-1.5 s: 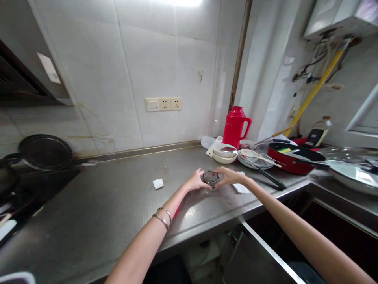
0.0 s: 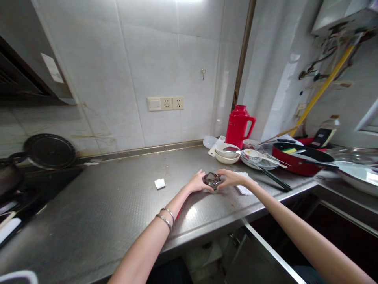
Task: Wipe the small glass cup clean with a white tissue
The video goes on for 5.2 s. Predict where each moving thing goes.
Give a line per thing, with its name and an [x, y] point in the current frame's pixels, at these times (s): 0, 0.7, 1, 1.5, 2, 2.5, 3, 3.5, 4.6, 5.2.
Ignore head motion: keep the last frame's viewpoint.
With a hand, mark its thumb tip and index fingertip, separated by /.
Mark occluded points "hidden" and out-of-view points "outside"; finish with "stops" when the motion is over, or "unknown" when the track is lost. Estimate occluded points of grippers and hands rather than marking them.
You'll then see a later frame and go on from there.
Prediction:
left hand: [215, 193]/[213, 178] [211, 193]/[205, 175] [178, 176]/[172, 169] [119, 188]/[120, 184] [119, 191]/[121, 187] [119, 192]/[122, 187] [119, 192]/[122, 187] [119, 192]/[121, 187] [211, 193]/[205, 178] [213, 192]/[210, 177]
right hand: [218, 190]/[214, 178] [221, 185]/[215, 169] [208, 159]/[205, 152] [170, 177]/[170, 171] [172, 180]/[173, 174] [173, 179]/[173, 175] [173, 180]/[172, 175] [172, 180]/[171, 174] [220, 188]/[215, 169] [215, 186]/[214, 166]

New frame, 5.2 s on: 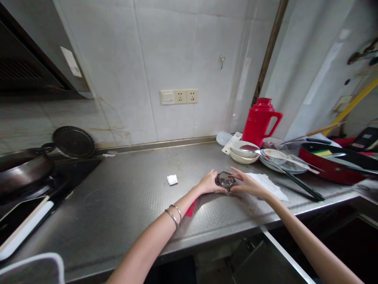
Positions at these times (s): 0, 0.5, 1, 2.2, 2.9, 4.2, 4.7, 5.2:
small glass cup: [225, 181] [175, 175] [112, 190] [99, 198] [102, 197] stops
small folded white tissue: [172, 180] [172, 180] [172, 180] [172, 180] [172, 180] [172, 180] [167, 181] [164, 171]
left hand: [229, 194]/[225, 178] [174, 190]/[173, 169] [105, 204]/[108, 183] [90, 213]/[95, 192] [91, 201]/[90, 183] [148, 179]/[148, 174] [147, 180]/[148, 175] [154, 177]/[156, 175]
right hand: [232, 189]/[230, 167] [178, 186]/[181, 161] [108, 202]/[116, 173] [93, 211]/[102, 180] [120, 188]/[122, 173] [182, 172]/[180, 171] [167, 186]/[165, 185] [162, 173]/[163, 174]

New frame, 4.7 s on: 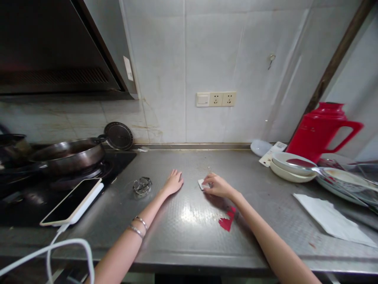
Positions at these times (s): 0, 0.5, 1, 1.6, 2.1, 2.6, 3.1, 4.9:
small glass cup: [142, 186] [142, 186] [142, 186] [142, 186] [142, 186] [141, 187] [140, 188] [164, 178]
small folded white tissue: [202, 184] [200, 173] [197, 176] [195, 181] [192, 180] [156, 190] [138, 195] [165, 186]
left hand: [182, 179]/[182, 174] [192, 177]/[193, 176] [196, 182]/[194, 175] [193, 179]/[193, 173] [188, 172]/[188, 171] [148, 188]/[151, 182] [137, 201]/[127, 184] [161, 192]/[162, 173]
right hand: [205, 190]/[202, 188] [204, 175]/[202, 176] [201, 175]/[201, 177] [199, 184]/[194, 174] [199, 185]/[200, 187] [167, 188]/[165, 188] [145, 192]/[146, 189] unknown

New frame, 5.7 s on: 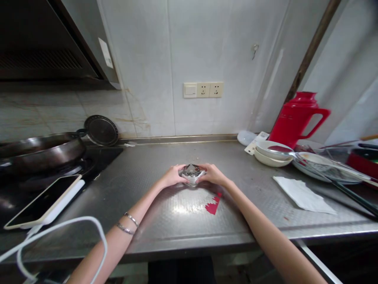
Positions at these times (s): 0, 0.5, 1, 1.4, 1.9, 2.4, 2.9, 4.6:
small folded white tissue: [191, 181] [191, 181] [191, 181] [191, 181] [192, 178] [192, 168] [190, 169] [187, 173]
left hand: [189, 184]/[190, 167] [188, 185]/[190, 170] [188, 185]/[189, 170] [187, 185]/[188, 169] [187, 182]/[184, 162] [187, 167]/[186, 166] [191, 169]/[192, 169] [193, 185]/[184, 164]
right hand: [196, 182]/[193, 169] [194, 184]/[192, 170] [194, 185]/[191, 169] [195, 185]/[192, 169] [198, 175]/[200, 177] [197, 166]/[199, 168] [195, 168]/[196, 169] [196, 181]/[188, 178]

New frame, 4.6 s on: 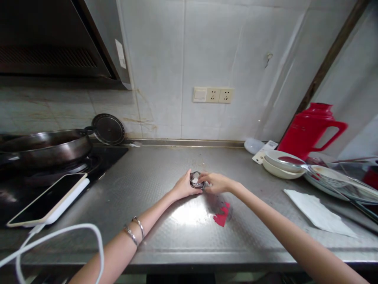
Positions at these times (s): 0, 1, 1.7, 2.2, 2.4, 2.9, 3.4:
left hand: [202, 193]/[193, 170] [202, 194]/[196, 175] stops

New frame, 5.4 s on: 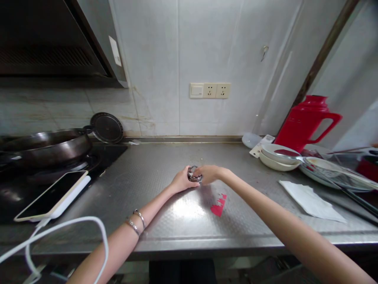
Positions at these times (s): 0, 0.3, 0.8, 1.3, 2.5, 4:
right hand: [200, 185]/[196, 183] [201, 183]/[197, 179] [200, 184]/[195, 179] [198, 184]/[195, 180] [210, 179]/[198, 178] [203, 173]/[205, 175]

